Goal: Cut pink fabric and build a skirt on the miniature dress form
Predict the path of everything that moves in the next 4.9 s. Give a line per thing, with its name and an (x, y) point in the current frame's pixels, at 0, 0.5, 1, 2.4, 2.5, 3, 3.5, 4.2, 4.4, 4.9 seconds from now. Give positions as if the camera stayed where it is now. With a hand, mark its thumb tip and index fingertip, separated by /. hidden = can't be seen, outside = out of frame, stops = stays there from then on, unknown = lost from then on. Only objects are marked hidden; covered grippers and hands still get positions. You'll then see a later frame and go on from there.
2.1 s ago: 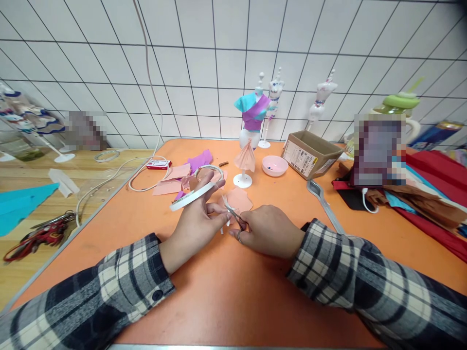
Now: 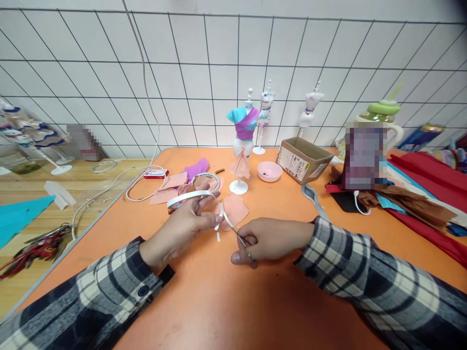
small metal scissors: (240, 238) (237, 237) (237, 229) (234, 229) (235, 228) (244, 229) (245, 227) (242, 237) (241, 234) (239, 227)
left hand: (226, 218)/(220, 188) (228, 220)/(218, 182) (230, 228)/(220, 185) (231, 228)/(223, 187) (232, 227)/(223, 186) (230, 225)/(226, 198) (228, 220)/(224, 191) (232, 226)/(222, 180) (234, 231)/(225, 183) (234, 232)/(226, 185)
right hand: (231, 264)/(250, 263) (229, 260)/(251, 266) (225, 252)/(247, 248) (225, 251)/(241, 250) (227, 249)/(242, 250) (235, 250)/(245, 246) (238, 250)/(239, 243) (233, 259)/(246, 255) (232, 255)/(243, 252) (229, 250)/(244, 246)

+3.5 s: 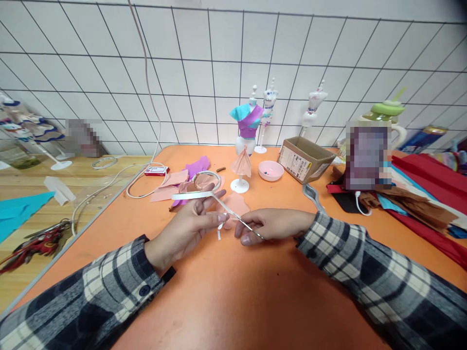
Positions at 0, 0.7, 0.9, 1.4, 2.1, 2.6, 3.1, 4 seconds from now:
small metal scissors: (247, 226) (244, 236) (243, 232) (240, 226) (240, 221) (237, 226) (246, 223) (250, 218)
left hand: (230, 218)/(226, 189) (234, 224)/(224, 178) (236, 229)/(227, 181) (236, 230)/(228, 183) (236, 227)/(229, 187) (237, 227)/(231, 198) (235, 225)/(225, 178) (222, 198)/(220, 194)
right hand: (240, 248)/(240, 241) (235, 257)/(247, 254) (234, 253)/(244, 250) (231, 249)/(245, 245) (227, 241)/(246, 240) (224, 242)/(240, 245) (238, 247)/(241, 233) (241, 228)/(246, 229)

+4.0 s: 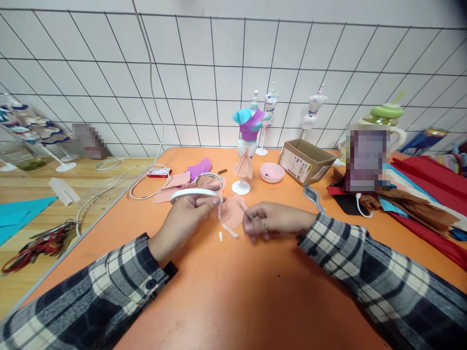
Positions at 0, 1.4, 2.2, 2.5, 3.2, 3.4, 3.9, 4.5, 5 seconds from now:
white tape roll: (193, 195) (202, 194) (213, 189) (212, 198) (213, 199) (214, 199) (212, 199) (207, 195) (207, 195)
small metal scissors: (252, 220) (250, 210) (247, 207) (249, 211) (251, 211) (249, 212) (247, 206) (241, 237) (241, 241)
left hand: (224, 199)/(223, 196) (220, 196)/(229, 203) (223, 201)/(228, 204) (231, 208)/(234, 206) (233, 213)/(228, 203) (234, 219)/(228, 204) (230, 215)/(226, 199) (230, 216)/(221, 191) (229, 220)/(222, 193)
right hand: (243, 229)/(248, 230) (238, 222)/(250, 212) (231, 227)/(243, 217) (233, 224)/(246, 217) (234, 223)/(245, 212) (233, 226)/(246, 214) (236, 218)/(243, 208) (230, 261)/(249, 262) (231, 263)/(253, 267)

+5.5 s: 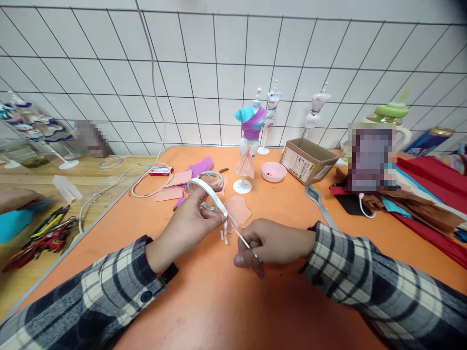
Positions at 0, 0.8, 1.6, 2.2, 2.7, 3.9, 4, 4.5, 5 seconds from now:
small metal scissors: (245, 243) (243, 236) (239, 234) (238, 233) (239, 232) (241, 224) (241, 224) (237, 226) (240, 231)
left hand: (228, 216)/(221, 191) (232, 222)/(226, 195) (233, 223)/(226, 195) (234, 222)/(226, 195) (234, 222)/(226, 193) (232, 216)/(227, 180) (230, 212)/(226, 179) (227, 202)/(222, 178) (229, 214)/(220, 182)
right hand: (232, 262)/(250, 264) (231, 258)/(253, 262) (231, 253)/(250, 248) (231, 254)/(249, 248) (233, 250)/(243, 244) (235, 245)/(250, 238) (236, 244)/(250, 236) (236, 242)/(248, 235) (236, 247)/(249, 240)

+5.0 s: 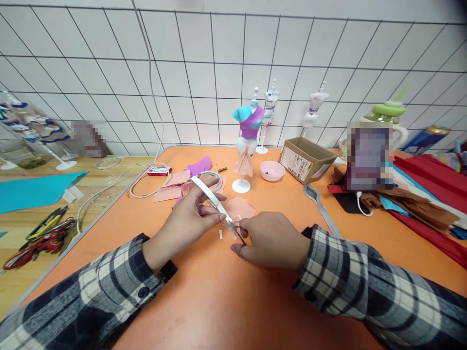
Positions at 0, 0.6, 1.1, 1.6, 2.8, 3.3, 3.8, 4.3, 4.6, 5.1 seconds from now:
white tape roll: (207, 193) (200, 190) (199, 189) (195, 189) (207, 196) (198, 191) (198, 193) (201, 196) stops
small metal scissors: (238, 230) (243, 235) (243, 233) (242, 232) (242, 214) (252, 199) (238, 234) stops
left hand: (227, 214)/(218, 181) (225, 211)/(214, 174) (224, 208)/(213, 173) (223, 205)/(209, 173) (233, 222)/(222, 183) (227, 210)/(216, 178) (229, 213)/(218, 178) (232, 219)/(226, 183) stops
right hand: (235, 246)/(248, 238) (220, 246)/(240, 262) (221, 241)/(241, 259) (229, 248)/(245, 256) (236, 226)/(235, 226) (241, 208)/(237, 193) (227, 257)/(241, 255) (226, 253)/(244, 254) (226, 249)/(241, 249) (226, 248)/(240, 253)

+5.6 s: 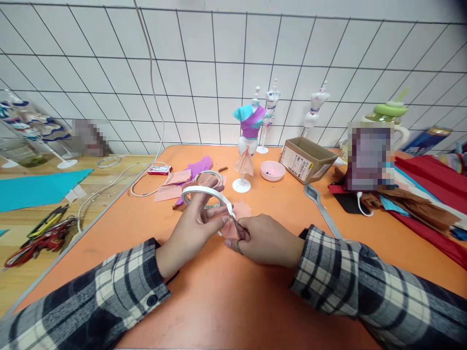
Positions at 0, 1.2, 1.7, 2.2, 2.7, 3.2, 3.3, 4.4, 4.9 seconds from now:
white tape roll: (204, 195) (200, 188) (175, 177) (188, 182) (204, 190) (207, 194) (208, 194) (200, 196) (200, 199)
small metal scissors: (239, 228) (239, 230) (241, 239) (247, 240) (249, 211) (250, 214) (248, 217) (236, 237) (236, 233)
left hand: (233, 213)/(224, 180) (225, 203)/(211, 174) (208, 191)/(189, 162) (213, 194)/(203, 170) (225, 206)/(218, 179) (236, 222)/(225, 175) (235, 223)/(226, 179) (232, 215)/(216, 174) (233, 219)/(218, 176)
right hand: (228, 244)/(243, 244) (225, 250)/(244, 248) (223, 254)/(242, 260) (234, 267)/(250, 262) (234, 224)/(233, 222) (232, 224)/(231, 223) (233, 226)/(232, 224) (220, 256)/(236, 261) (223, 252)/(239, 250)

